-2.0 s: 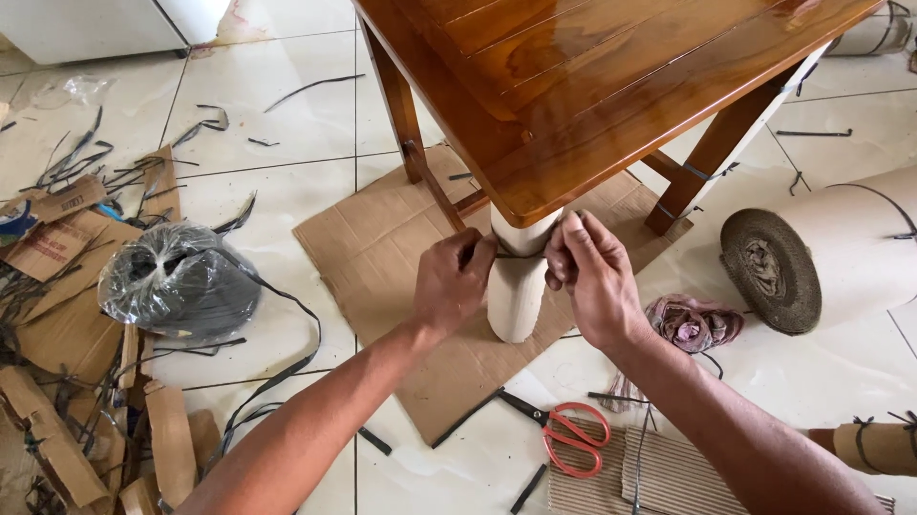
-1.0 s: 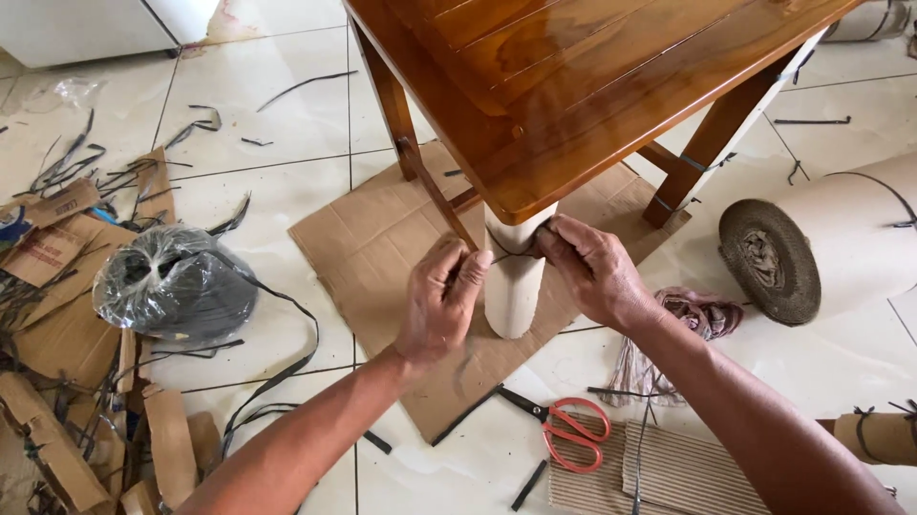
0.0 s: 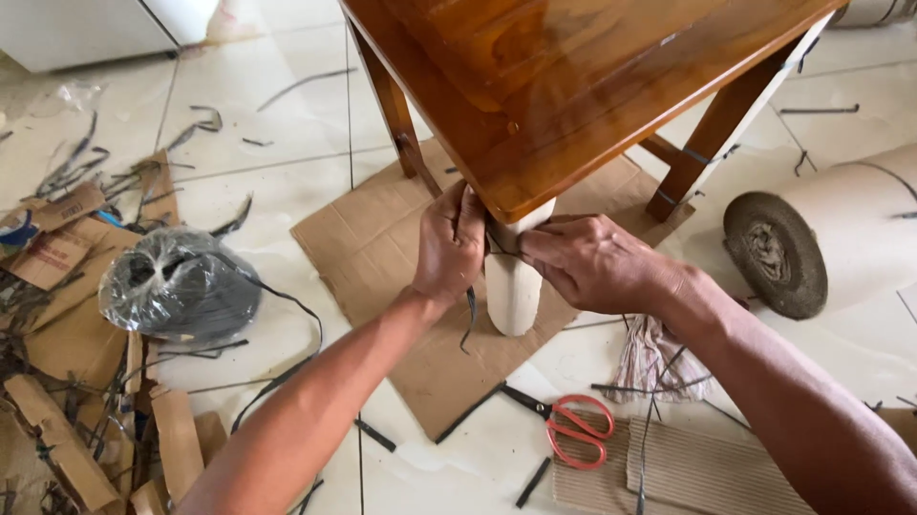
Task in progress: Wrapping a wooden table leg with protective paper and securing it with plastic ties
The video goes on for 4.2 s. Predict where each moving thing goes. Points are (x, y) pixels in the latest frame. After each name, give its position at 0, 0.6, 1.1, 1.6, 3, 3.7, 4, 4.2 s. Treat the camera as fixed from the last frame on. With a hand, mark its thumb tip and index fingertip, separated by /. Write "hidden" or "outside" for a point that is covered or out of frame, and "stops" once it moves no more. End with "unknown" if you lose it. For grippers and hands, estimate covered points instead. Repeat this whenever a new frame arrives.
black plastic tie: (504, 253) (506, 272) (506, 273) (504, 274) (493, 257) (497, 262) stops
left hand: (472, 185)/(495, 224) (489, 316)/(492, 330) (503, 311)/(494, 318) (496, 295)/(502, 287) (498, 269)/(498, 264) (500, 279)/(503, 271) (496, 276)/(498, 273) (493, 277)/(495, 272)
right hand: (537, 256)/(540, 259) (516, 287)/(510, 283) (503, 289)/(504, 280) (525, 287)/(515, 282) (522, 270)/(510, 271) (510, 273)/(505, 270) stops

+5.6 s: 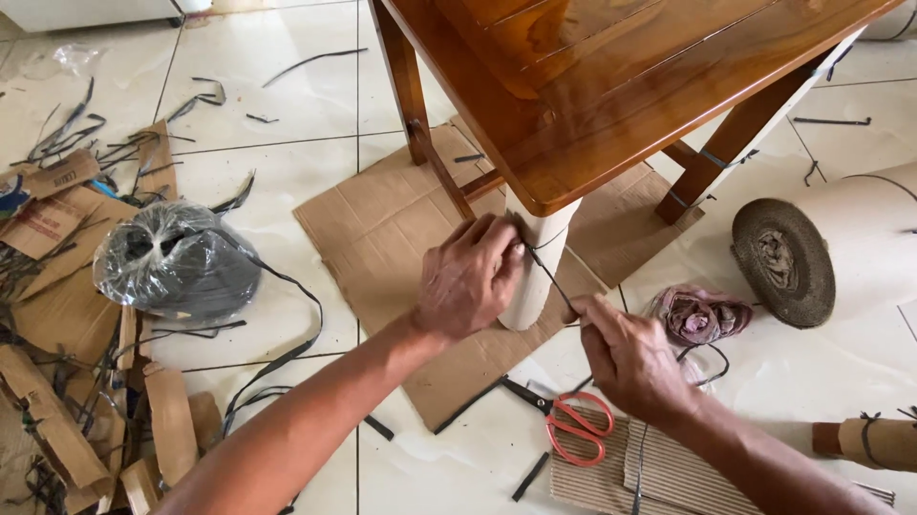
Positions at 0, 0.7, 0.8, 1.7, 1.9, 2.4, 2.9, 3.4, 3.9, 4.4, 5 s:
red-handled scissors: (562, 418) (555, 415) (555, 416) (579, 433) (586, 412) (580, 344) (566, 322) (564, 333) (564, 429) (571, 432) (571, 432)
black plastic tie: hidden hidden hidden hidden hidden hidden hidden (456, 389) (485, 334) (521, 373) (562, 294)
left hand: (519, 244)/(518, 240) (512, 277)/(516, 283) (513, 280)/(516, 283) (506, 281)/(511, 282) (506, 283)/(509, 286) (512, 280)/(512, 286) (511, 284)/(511, 289) (507, 297)/(509, 304) (502, 339)/(502, 337) (522, 340)/(525, 338) (505, 296)/(492, 260)
right hand: (585, 325)/(566, 311) (582, 411)/(571, 392) (590, 408)/(566, 391) (602, 443)/(558, 410) (592, 431)/(575, 416) (572, 363)/(551, 339) (554, 335)/(543, 317) (558, 349)/(544, 331) (575, 441)/(564, 415) (542, 374)/(516, 355) (604, 300)/(597, 279)

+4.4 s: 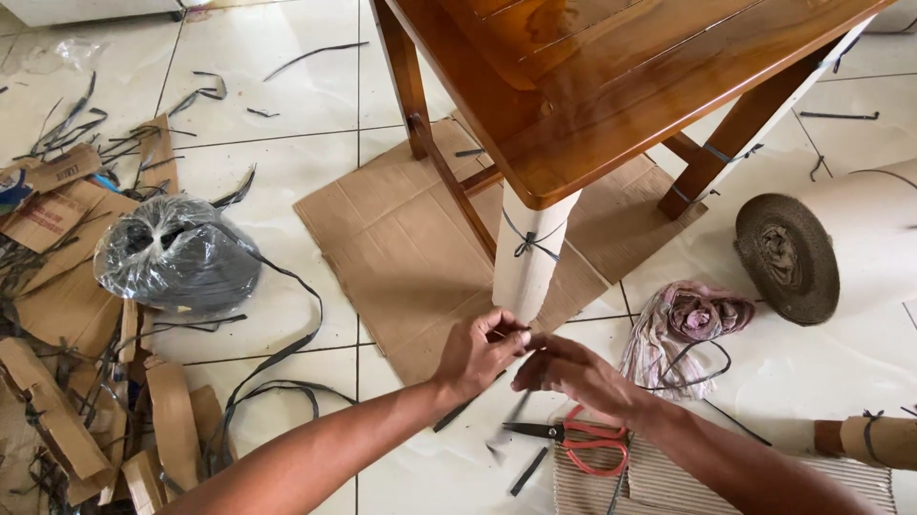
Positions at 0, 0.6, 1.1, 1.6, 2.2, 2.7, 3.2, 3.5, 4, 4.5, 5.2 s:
black plastic tie: (521, 372) (563, 291) (546, 366) (597, 334) (551, 322) (600, 321) (583, 326) (612, 339) (523, 292) (517, 295) (511, 291)
left hand: (523, 339)/(526, 336) (506, 294)/(492, 258) (552, 284)/(520, 247) (562, 282)/(528, 253) (556, 283)/(518, 254) (523, 296)/(503, 242) (488, 245)/(497, 256) (494, 279)/(498, 286) (517, 298)/(523, 309) (523, 308)/(527, 317) (513, 317)/(519, 320)
right hand: (543, 373)/(516, 354) (607, 298)/(599, 277) (529, 296)/(538, 280) (567, 275)/(559, 290) (600, 254)/(556, 232) (558, 270)/(569, 271) (552, 265)/(541, 262) (561, 276)/(561, 285) (541, 311)/(535, 313) (519, 353)/(507, 327) (513, 305)/(515, 302)

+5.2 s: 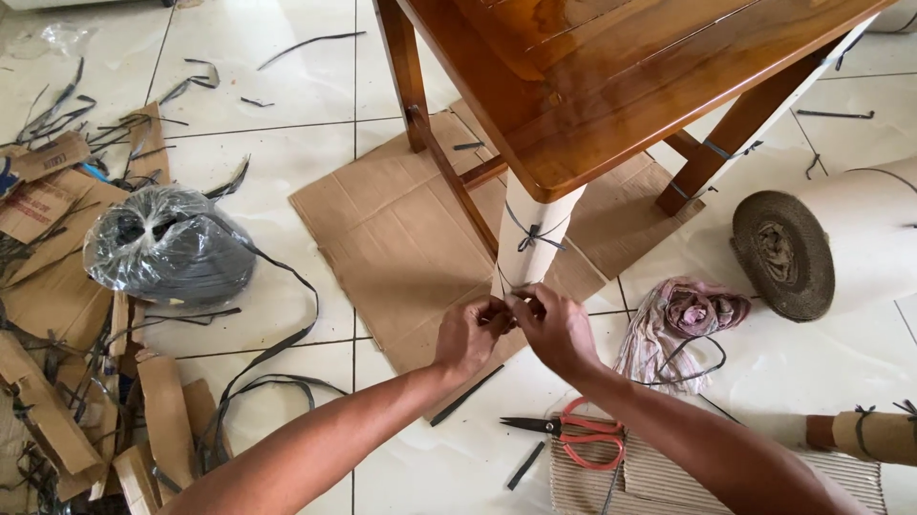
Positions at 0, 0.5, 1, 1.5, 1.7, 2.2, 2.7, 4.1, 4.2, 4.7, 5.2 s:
left hand: (511, 317)/(517, 319) (508, 312)/(511, 316) (519, 302)/(518, 311) (515, 301)/(518, 310) (515, 303)/(519, 309) (514, 301)/(515, 310) (496, 286)/(509, 300) (497, 283)/(491, 289) (496, 280)/(487, 292) (495, 289)/(491, 284) (497, 302)/(488, 313)
right hand: (510, 304)/(513, 301) (516, 309)/(513, 310) (537, 332)/(544, 340) (526, 325)/(531, 306) (523, 315)/(524, 309) (532, 314)/(525, 307) (526, 300)/(530, 308) (554, 304)/(555, 303) (557, 312)/(557, 311) (556, 318)/(553, 319) (566, 302)/(556, 297)

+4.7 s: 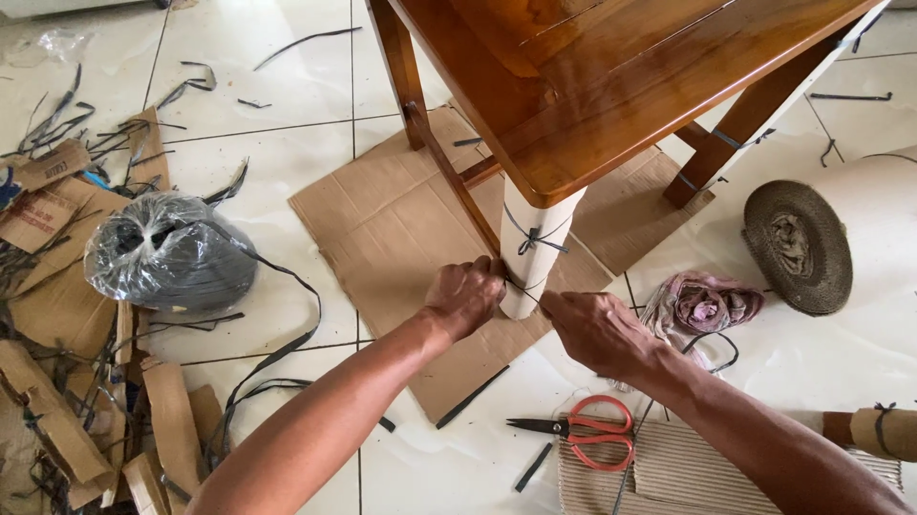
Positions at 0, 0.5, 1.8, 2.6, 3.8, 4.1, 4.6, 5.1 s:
left hand: (497, 288)/(493, 283) (499, 301)/(490, 312) (529, 326)/(528, 341) (513, 349)/(528, 343) (517, 292)/(521, 302) (517, 289)/(521, 304) (517, 292)/(517, 307) (517, 306)/(523, 308)
right hand: (558, 317)/(556, 318) (569, 300)/(559, 295) (541, 314)/(543, 311) (526, 312)/(518, 309) (526, 300)/(532, 289) (526, 299)/(524, 297) (522, 306)/(529, 309) (522, 306)/(521, 301)

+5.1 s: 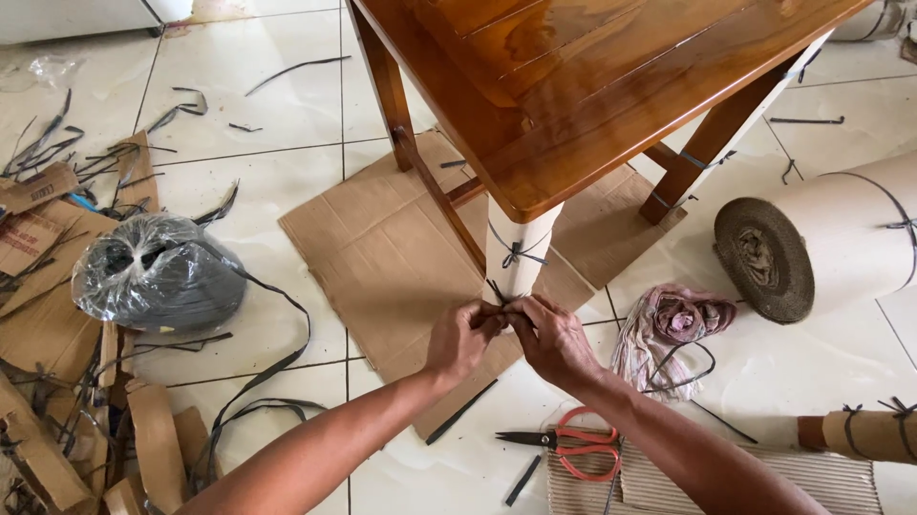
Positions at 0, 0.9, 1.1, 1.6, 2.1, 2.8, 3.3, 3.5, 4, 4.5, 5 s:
black plastic tie: (503, 300) (510, 305) (510, 307) (508, 309) (508, 312) (554, 304) (586, 299) stops
left hand: (501, 319)/(507, 321) (497, 303)/(490, 307) (496, 307)/(487, 305) (502, 301)/(487, 313) (488, 294)/(490, 303) (481, 289)/(475, 256) (483, 269)/(486, 229) (492, 273)/(482, 239) (536, 275)/(511, 247) (544, 280)/(523, 255) (533, 283)/(539, 241)
right hand: (506, 318)/(505, 314) (531, 313)/(527, 311) (529, 320)/(530, 317) (519, 331)/(533, 340) (530, 349)/(534, 349) (471, 242)/(543, 201) (553, 225)/(494, 225) (519, 232)/(510, 217) (559, 260)/(575, 228) (609, 288)/(634, 260) (666, 413)/(644, 398)

